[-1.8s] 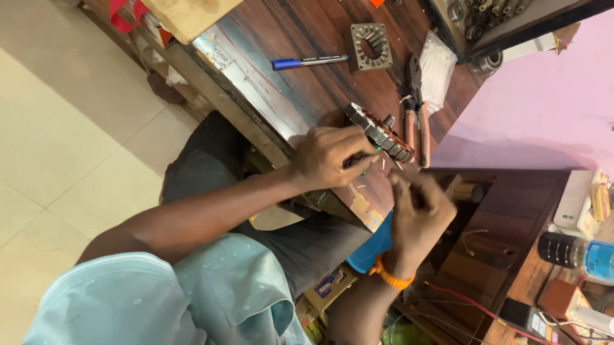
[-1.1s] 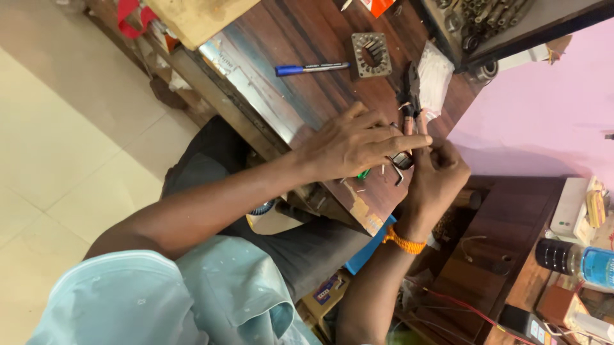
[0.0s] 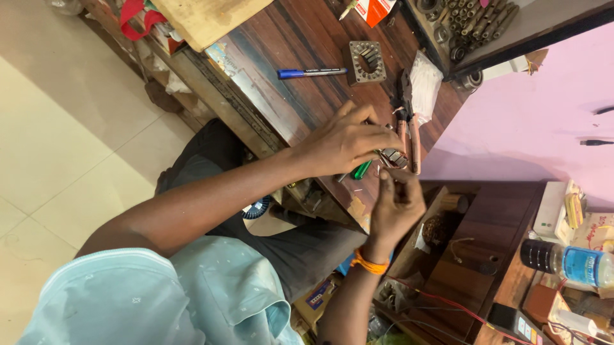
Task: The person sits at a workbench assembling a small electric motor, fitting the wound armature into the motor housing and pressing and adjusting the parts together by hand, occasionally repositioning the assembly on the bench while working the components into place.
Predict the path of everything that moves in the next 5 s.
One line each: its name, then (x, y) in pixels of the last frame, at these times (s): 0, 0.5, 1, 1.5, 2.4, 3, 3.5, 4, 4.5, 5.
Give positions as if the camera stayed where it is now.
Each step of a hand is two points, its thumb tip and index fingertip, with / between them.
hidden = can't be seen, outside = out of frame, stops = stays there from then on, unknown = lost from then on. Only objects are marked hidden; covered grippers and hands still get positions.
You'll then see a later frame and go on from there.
copper-wound motor armature with shaft: (382, 146) (376, 139) (376, 136) (381, 145) (377, 139) (374, 136) (379, 145) (379, 140) (374, 133) (382, 144)
left hand: (381, 158)/(402, 148) (374, 170)/(371, 162) (373, 156)/(363, 154) (385, 161)/(421, 139) (380, 163)/(376, 159) (373, 153)/(362, 154) (385, 163)/(425, 132) (376, 165)/(388, 166) (373, 156)/(365, 153) (393, 165)/(420, 140)
right hand: (385, 171)/(388, 174) (381, 187)/(386, 184) (402, 127)/(405, 127) (418, 159)/(419, 155) (386, 188)/(390, 186) (399, 129)/(401, 126) (414, 161)/(416, 159) (371, 177)/(375, 179) (406, 138)/(408, 138) (409, 130)/(407, 128)

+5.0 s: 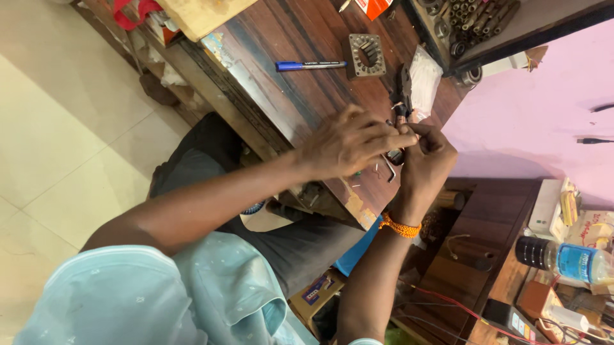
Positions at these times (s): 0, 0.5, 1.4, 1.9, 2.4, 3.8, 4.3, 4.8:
copper-wound motor armature with shaft: (381, 140) (380, 141) (373, 132) (377, 142) (372, 130) (372, 130) (378, 143) (378, 142)
left hand: (392, 161)/(419, 137) (385, 158)/(411, 140) (377, 153)/(373, 142) (387, 157)/(404, 153) (368, 151)/(360, 146) (368, 143)/(359, 143) (381, 164)/(416, 138) (374, 162)/(391, 162)
right hand: (408, 126)/(406, 124) (391, 167)/(395, 166) (405, 133)/(406, 134) (377, 168)/(378, 173) (399, 148)/(403, 148) (392, 121)/(396, 122) (408, 155)/(410, 155) (379, 167)/(380, 171)

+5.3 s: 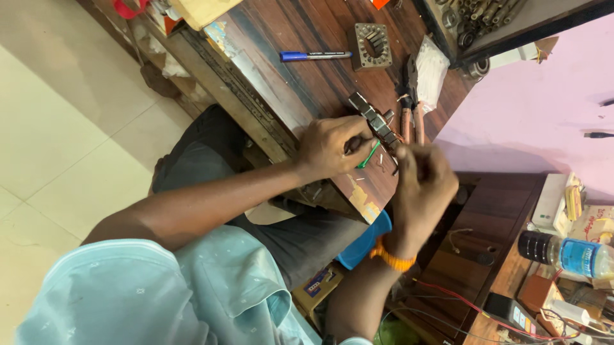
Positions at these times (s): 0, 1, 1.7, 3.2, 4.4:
copper-wound motor armature with shaft: (376, 123) (381, 135) (376, 124) (381, 136) (314, 87)
left hand: (373, 143)/(363, 138) (383, 160)/(401, 138) (374, 143)/(362, 140) (383, 154)/(399, 138) (282, 80)/(311, 68)
right hand: (399, 149)/(403, 152) (404, 152)/(406, 154) (401, 154)/(406, 157) (385, 164)/(388, 164) (299, 331)/(297, 318)

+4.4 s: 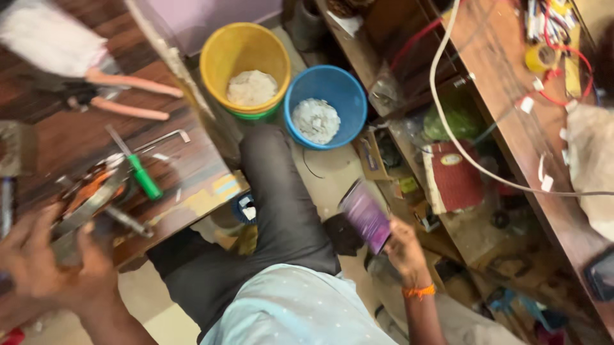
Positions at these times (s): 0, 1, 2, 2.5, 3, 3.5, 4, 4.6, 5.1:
smartphone with purple screen: (366, 216) (453, 136) (440, 111) (439, 112) hidden hidden hidden hidden hidden
left hand: (84, 230)/(60, 209) (264, 254)/(268, 244) (247, 257)/(251, 243) (240, 257)/(243, 245) (232, 260)/(237, 249) (224, 266)/(229, 259) (208, 269)/(218, 260) (210, 269)/(218, 258) (199, 272)/(209, 263)
right hand: (390, 217)/(381, 210) (464, 134)/(461, 128) (448, 106)/(447, 102) (446, 107)/(445, 103) (370, 182)/(361, 176) (326, 187)/(320, 185) (320, 237)/(320, 235) (326, 221)/(322, 213) (326, 221)/(320, 212)

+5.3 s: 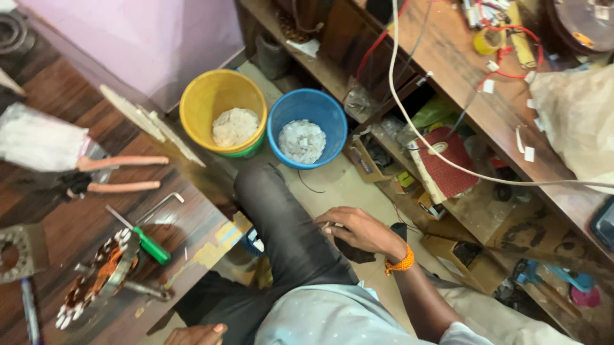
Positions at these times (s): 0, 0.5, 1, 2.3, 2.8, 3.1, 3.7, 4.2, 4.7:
copper-wound motor armature with shaft: (100, 277) (100, 277) (100, 277) (151, 228) (142, 234) (141, 237) (142, 237) (153, 229) (151, 228)
left hand: (220, 323)/(228, 316) (219, 317)/(214, 315) (152, 300)/(140, 299) (190, 231)/(190, 214) (182, 224)/(177, 236) (179, 223)/(177, 238) (197, 204)/(150, 208) (192, 203)/(129, 198) (201, 219)/(190, 210)
right hand: (327, 232)/(317, 224) (301, 255)/(285, 253) (237, 216)/(231, 212) (213, 209)/(217, 211) (214, 204)/(208, 200) (163, 200)/(157, 197) (155, 163)/(153, 157) (206, 184)/(209, 179) (215, 199)/(222, 193)

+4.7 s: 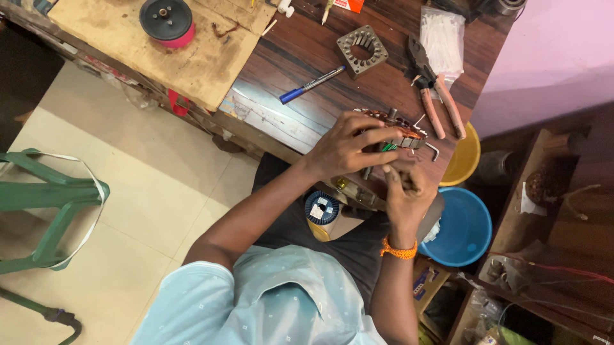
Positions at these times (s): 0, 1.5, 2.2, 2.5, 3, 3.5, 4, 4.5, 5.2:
left hand: (384, 162)/(401, 154) (394, 149)/(403, 116) (387, 149)/(404, 126) (389, 148)/(405, 128) (388, 151)/(409, 134) (386, 153)/(408, 136) (384, 156)/(405, 136) (376, 165)/(390, 160) (378, 149)/(372, 150)
right hand: (389, 165)/(397, 169) (445, 123)/(448, 119) (412, 168)/(414, 167) (423, 173)/(426, 173) (400, 175)/(400, 172) (400, 182)/(396, 173) (392, 184)/(389, 183) (375, 183)/(377, 176) (410, 121)/(415, 116)

